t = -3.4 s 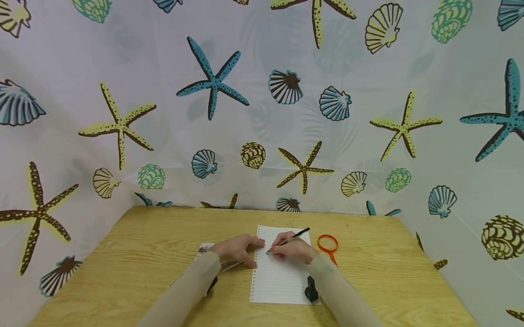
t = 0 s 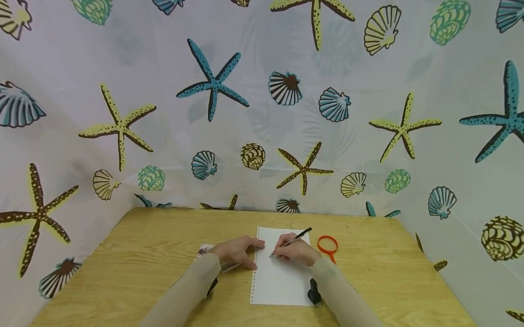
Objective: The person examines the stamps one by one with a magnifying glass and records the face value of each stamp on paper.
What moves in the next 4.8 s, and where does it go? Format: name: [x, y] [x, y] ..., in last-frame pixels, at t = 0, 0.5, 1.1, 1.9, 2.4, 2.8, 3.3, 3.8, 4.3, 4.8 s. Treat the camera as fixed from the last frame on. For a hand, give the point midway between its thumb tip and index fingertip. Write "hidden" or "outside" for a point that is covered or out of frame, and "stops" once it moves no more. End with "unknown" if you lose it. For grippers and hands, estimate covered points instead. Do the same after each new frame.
black ballpoint pen: [292, 242] [291, 242] [293, 240] [301, 239] [308, 233] [307, 242] [307, 243] [309, 250] [315, 254] [329, 251]
right hand: [260, 243] [259, 243] [261, 241] [266, 235] [271, 228] [274, 231] [280, 227] [281, 229] [289, 232] [304, 232]

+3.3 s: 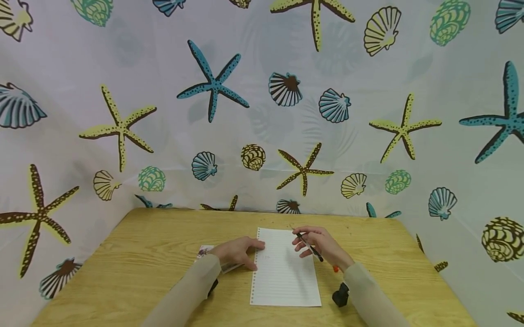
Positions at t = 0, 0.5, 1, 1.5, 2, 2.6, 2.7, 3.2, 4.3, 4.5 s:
black ballpoint pen: [307, 244] [309, 251] [316, 256] [329, 252] [343, 254] [355, 257] stops
right hand: [280, 228] [282, 230] [289, 233] [304, 233] [316, 234] [327, 239] [328, 240] stops

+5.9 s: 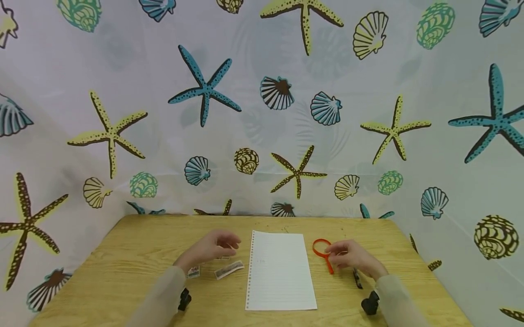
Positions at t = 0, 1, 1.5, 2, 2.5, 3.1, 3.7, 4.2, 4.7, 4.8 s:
orange-red magnifying glass: [324, 252] [324, 252] [324, 252] [324, 251] [326, 250] [321, 246] [308, 245] [298, 245] [286, 248] [285, 248]
left hand: [228, 238] [198, 252] [191, 255] [187, 256] stops
right hand: [307, 246] [305, 253] [303, 253] [304, 254] [305, 250] [302, 248] [293, 246] [282, 249] [272, 251] [271, 253]

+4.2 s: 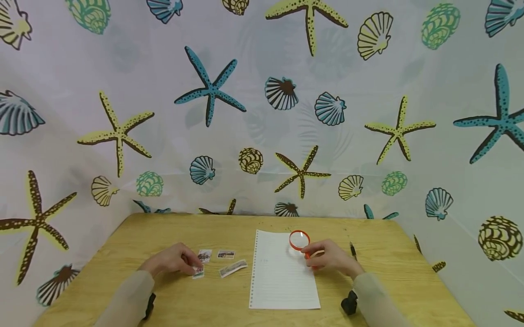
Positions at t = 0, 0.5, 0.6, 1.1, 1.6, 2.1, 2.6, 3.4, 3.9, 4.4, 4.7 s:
orange-red magnifying glass: [301, 244] [290, 247] [288, 247] [272, 253] [259, 257] [244, 261] [230, 265] [215, 272] [207, 275] [206, 279] [207, 279]
right hand: [286, 248] [276, 251] [275, 252] [262, 256] [249, 262] [237, 265] [227, 269] [214, 272] [208, 275] [209, 279] [210, 279]

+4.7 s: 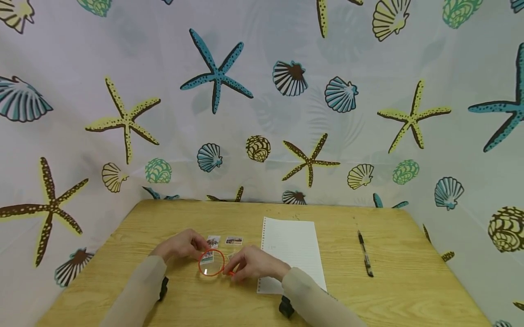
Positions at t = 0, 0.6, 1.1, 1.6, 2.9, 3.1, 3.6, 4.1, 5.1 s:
orange-red magnifying glass: [215, 265] [215, 265] [215, 266] [214, 266] [222, 263] [233, 255] [249, 248] [273, 244] [313, 235]
left hand: [200, 245] [200, 245] [199, 245] [199, 245] [201, 244] [201, 242] [211, 234] [234, 229] [256, 232]
right hand: [218, 265] [218, 265] [217, 265] [217, 265] [224, 265] [229, 261] [243, 254] [262, 250] [295, 240]

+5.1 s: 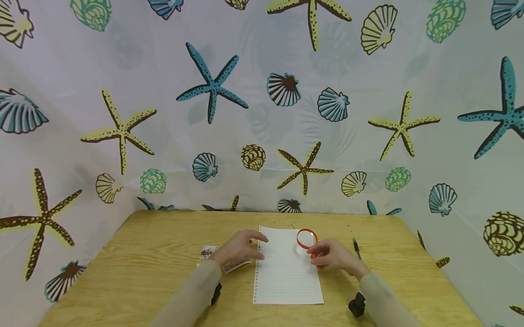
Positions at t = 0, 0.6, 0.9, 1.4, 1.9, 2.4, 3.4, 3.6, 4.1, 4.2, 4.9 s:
orange-red magnifying glass: [309, 243] [324, 245] [327, 246] stops
left hand: [252, 240] [254, 248] stops
right hand: [291, 248] [302, 248] [305, 249] [307, 250] [308, 249] [310, 249] [328, 243] [330, 245] stops

